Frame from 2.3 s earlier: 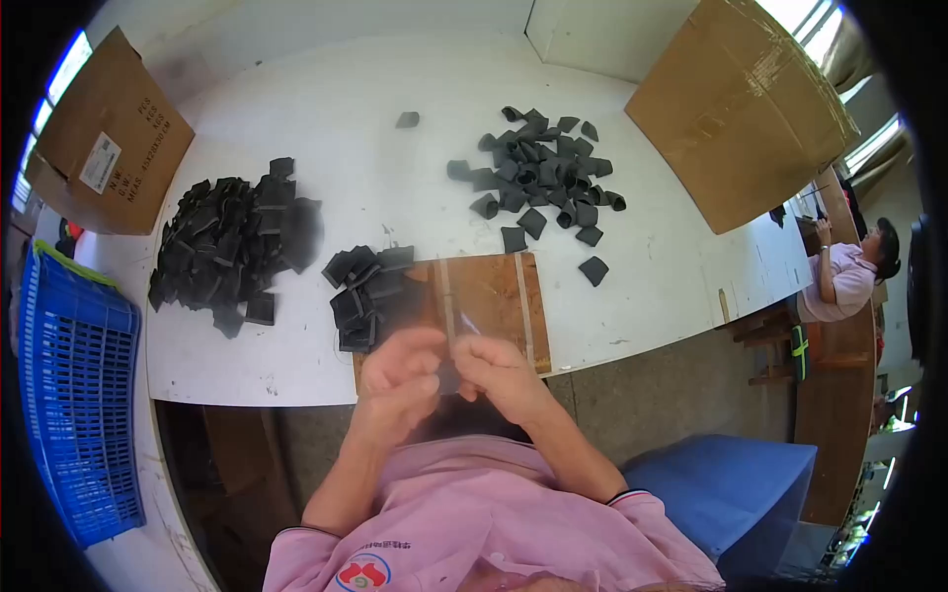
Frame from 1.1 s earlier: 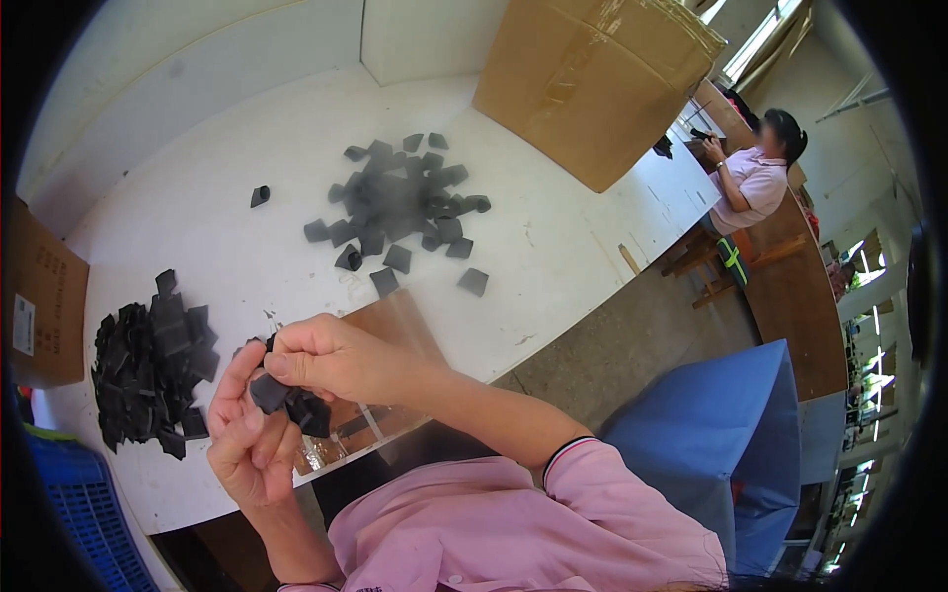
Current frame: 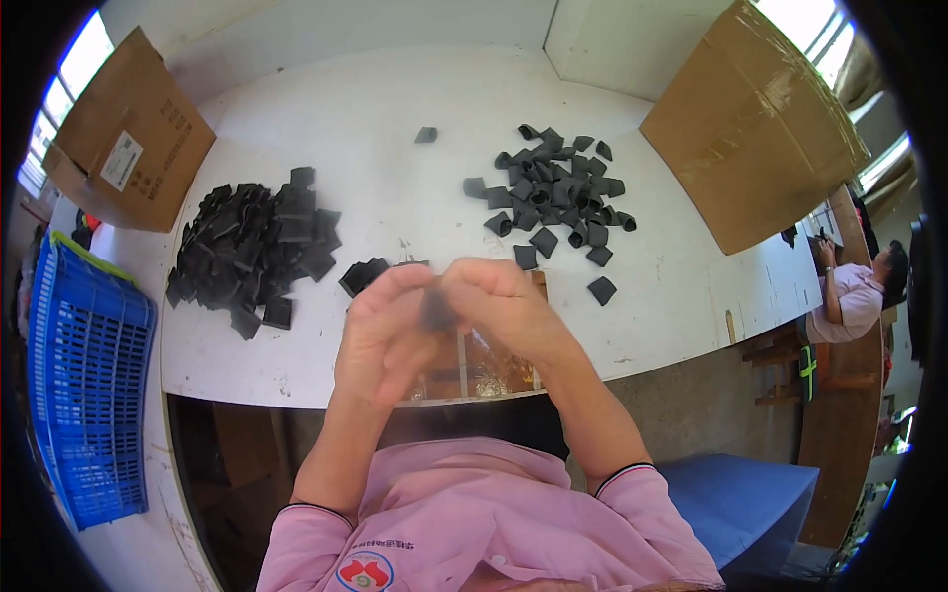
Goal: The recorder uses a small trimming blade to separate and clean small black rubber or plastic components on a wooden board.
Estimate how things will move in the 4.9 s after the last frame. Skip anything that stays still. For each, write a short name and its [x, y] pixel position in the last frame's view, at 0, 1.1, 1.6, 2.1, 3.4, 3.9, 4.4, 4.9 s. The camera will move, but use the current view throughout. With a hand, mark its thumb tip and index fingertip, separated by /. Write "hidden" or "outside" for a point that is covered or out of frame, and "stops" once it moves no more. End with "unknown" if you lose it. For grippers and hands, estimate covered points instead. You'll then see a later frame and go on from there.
small black sleeve piece: [436, 308] [443, 315] [424, 306] [439, 306] [471, 348] [466, 373] [462, 360] [538, 223]
left hand: [414, 298]/[429, 281] [426, 306]/[427, 289] [392, 302]/[394, 306] [426, 308]/[428, 298] [453, 358]/[451, 347] [453, 362]/[462, 360] [455, 366]/[448, 361] [352, 306]/[350, 282]
right hand: [448, 286]/[452, 314] [422, 341]/[443, 293] [445, 317]/[451, 299] [442, 318]/[450, 303] [486, 356]/[487, 345] [474, 375]/[482, 365] [467, 374]/[464, 357] [559, 240]/[546, 239]

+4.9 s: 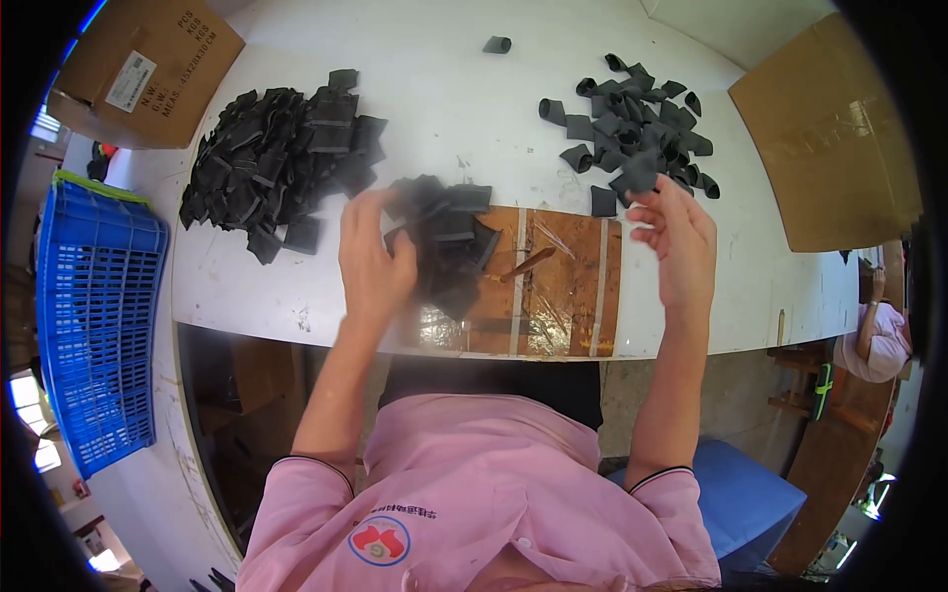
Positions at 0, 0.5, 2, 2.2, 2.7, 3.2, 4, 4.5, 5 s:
small metal trimming blade: hidden [501, 328] hidden hidden hidden hidden hidden hidden [588, 330]
small black sleeve piece: hidden [393, 208] [509, 328] [509, 319] [503, 322] [506, 323] [522, 300] [569, 355] [588, 362]
left hand: [398, 234]/[399, 204] [389, 235]/[386, 230] [479, 326]/[486, 322] [480, 323]/[483, 320] [477, 324]/[485, 314] [483, 323]/[488, 312] [485, 282]/[494, 288] [552, 362]/[553, 358] [569, 369]/[570, 361]
right hand: [661, 200]/[642, 193] [525, 325]/[524, 311] [508, 309]/[507, 310] [507, 300]/[505, 304] [508, 305]/[508, 305] [525, 327]/[535, 322] [549, 300]/[559, 278] [579, 343]/[597, 316] [593, 336]/[595, 311]

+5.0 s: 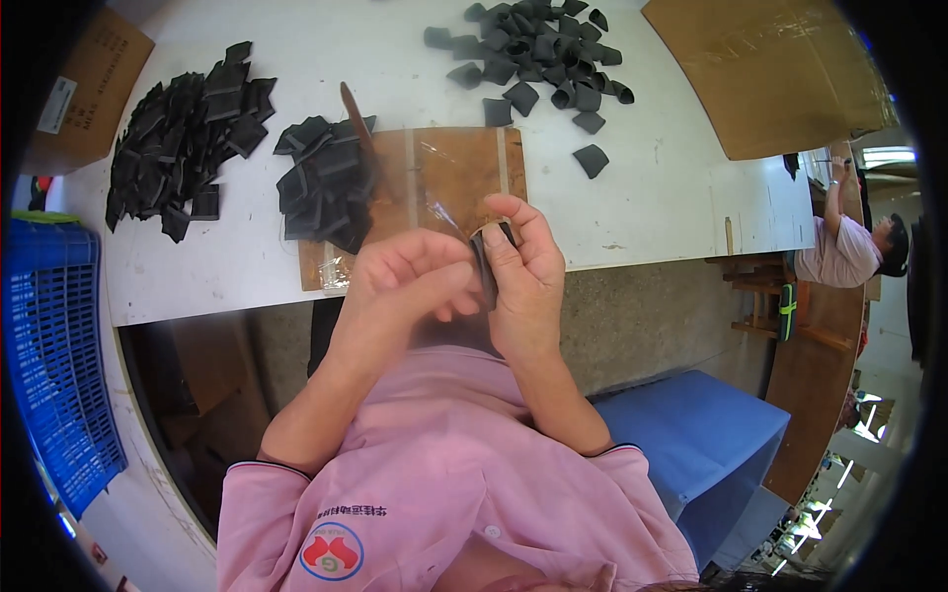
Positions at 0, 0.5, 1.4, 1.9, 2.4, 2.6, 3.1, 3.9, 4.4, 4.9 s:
small metal trimming blade: [486, 228] hidden hidden hidden hidden hidden hidden hidden [448, 224] hidden
small black sleeve piece: [489, 260] [465, 237] [413, 211] [376, 138] [331, 121] [341, 121] [351, 128] hidden hidden hidden
small black sleeve piece: hidden hidden hidden hidden hidden hidden hidden [358, 125] [378, 183] [387, 188]
left hand: [461, 266]/[465, 261] [448, 259]/[446, 263] [375, 199]/[379, 174] [340, 132]/[335, 102] [279, 122]/[290, 118] [289, 134]/[299, 125] [335, 141]/[344, 115] [356, 145]/[353, 138] [381, 207]/[380, 207] [381, 196]/[376, 188]
right hand: [491, 232]/[492, 207] [480, 233]/[495, 210] [434, 181]/[420, 204] [393, 96]/[402, 119] [350, 154]/[370, 106] [362, 145]/[369, 123] [376, 143]/[391, 128] [446, 158]/[430, 170] [401, 204]/[408, 186] [414, 193]/[416, 176]

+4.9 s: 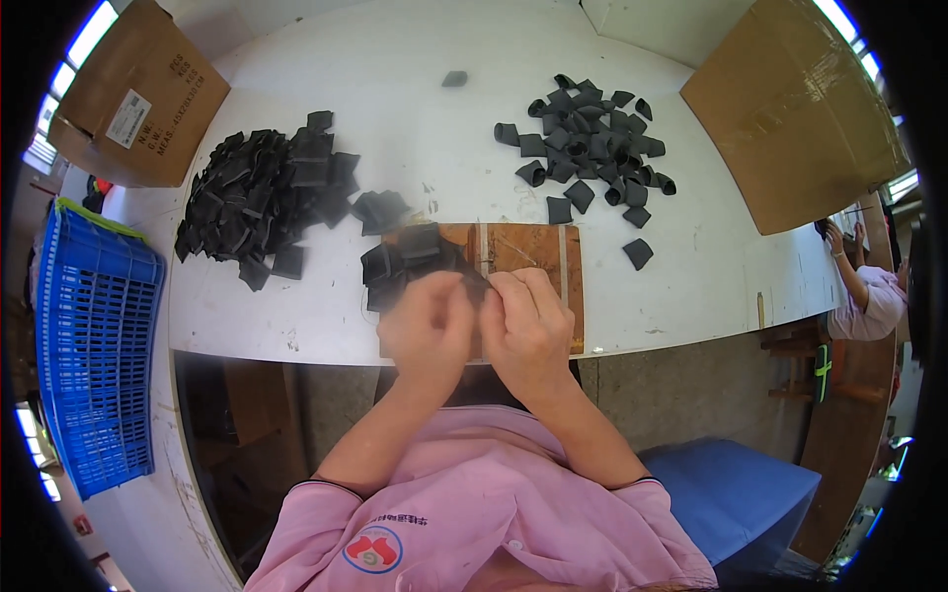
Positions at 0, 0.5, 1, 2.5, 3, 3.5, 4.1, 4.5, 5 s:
small black sleeve piece: [474, 286] [474, 277] [481, 274] [463, 252] [462, 246] [446, 233] [459, 236] hidden hidden
left hand: [468, 292]/[464, 284] [452, 282]/[451, 271] [454, 285]/[448, 275] [425, 240]/[438, 226] [436, 228]/[441, 199] [412, 231]/[418, 224] [420, 230]/[425, 221] [372, 220]/[386, 206] [378, 223]/[381, 218]
right hand: [496, 292]/[499, 279] [490, 288]/[485, 279] [472, 306]/[495, 281] [477, 210]/[475, 252] [482, 220]/[495, 231] [464, 266]/[481, 235] [478, 245]/[488, 241] [541, 247]/[520, 259] [497, 294]/[485, 306]

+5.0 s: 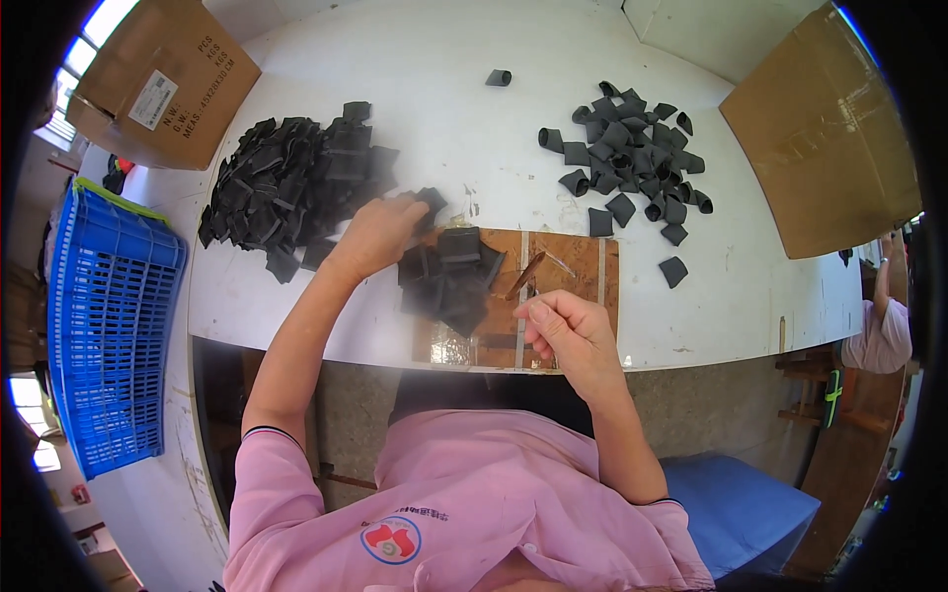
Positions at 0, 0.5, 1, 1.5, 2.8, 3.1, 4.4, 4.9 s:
small black sleeve piece: [425, 204] [435, 210] [492, 308] [508, 319] [543, 263] [491, 247] [522, 260] [602, 251]
left hand: [411, 223]/[415, 218] [418, 233]/[417, 240] [479, 321]/[478, 318] [493, 318]/[493, 298] [512, 253]/[519, 222] [439, 228]/[456, 228] [507, 265]/[516, 245] [512, 303]/[490, 261]
right hand: [536, 308]/[522, 318] [508, 330]/[511, 319] [508, 328]/[510, 311] [536, 316]/[529, 318] [542, 265]/[560, 244] [512, 279]/[543, 255] [527, 280]/[540, 265] [623, 271]/[607, 289]

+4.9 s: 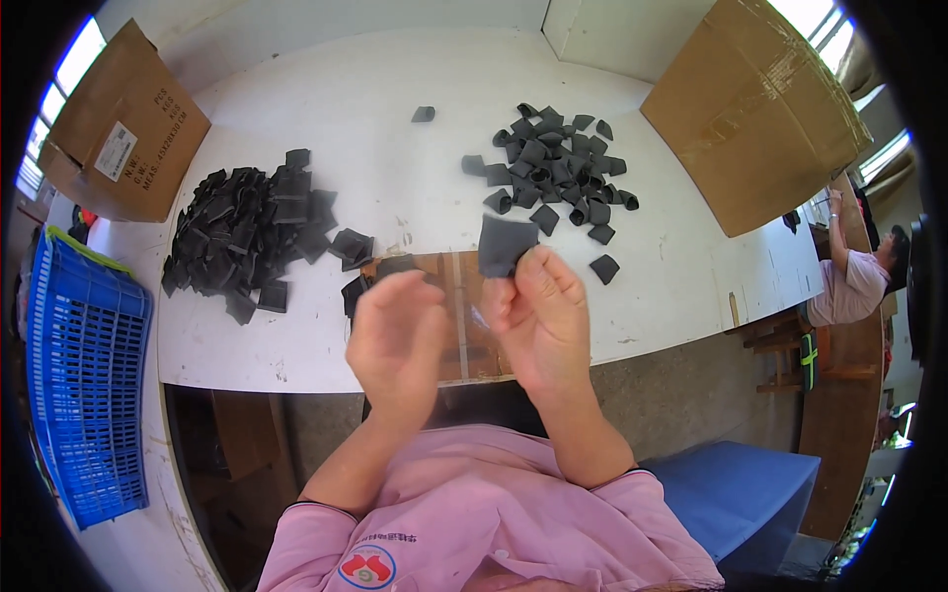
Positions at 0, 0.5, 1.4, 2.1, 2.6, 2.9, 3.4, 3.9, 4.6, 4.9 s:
small metal trimming blade: hidden [527, 351] hidden hidden hidden [505, 356] hidden hidden [450, 352] [471, 355]
small black sleeve piece: [505, 246] [476, 307] [478, 323] [469, 328] [460, 343] [458, 347] [456, 336] [552, 204] hidden hidden
small black sleeve piece: hidden hidden hidden hidden hidden hidden hidden hidden [336, 235] [421, 322]
left hand: [436, 306]/[412, 271] [446, 317]/[443, 313] [461, 328]/[460, 304] [464, 334]/[460, 327] [445, 328]/[448, 330] [447, 328]/[451, 334] [448, 326]/[446, 329] [342, 260]/[344, 241] [334, 256]/[334, 257] [424, 336]/[420, 330]
right hand: [527, 260]/[515, 279] [487, 330]/[501, 313] [493, 334]/[504, 323] [492, 339]/[491, 326] [485, 342]/[481, 328] [478, 348]/[481, 335] [488, 323]/[486, 321] [572, 214]/[559, 216] [476, 341]/[477, 340] [428, 336]/[438, 319]

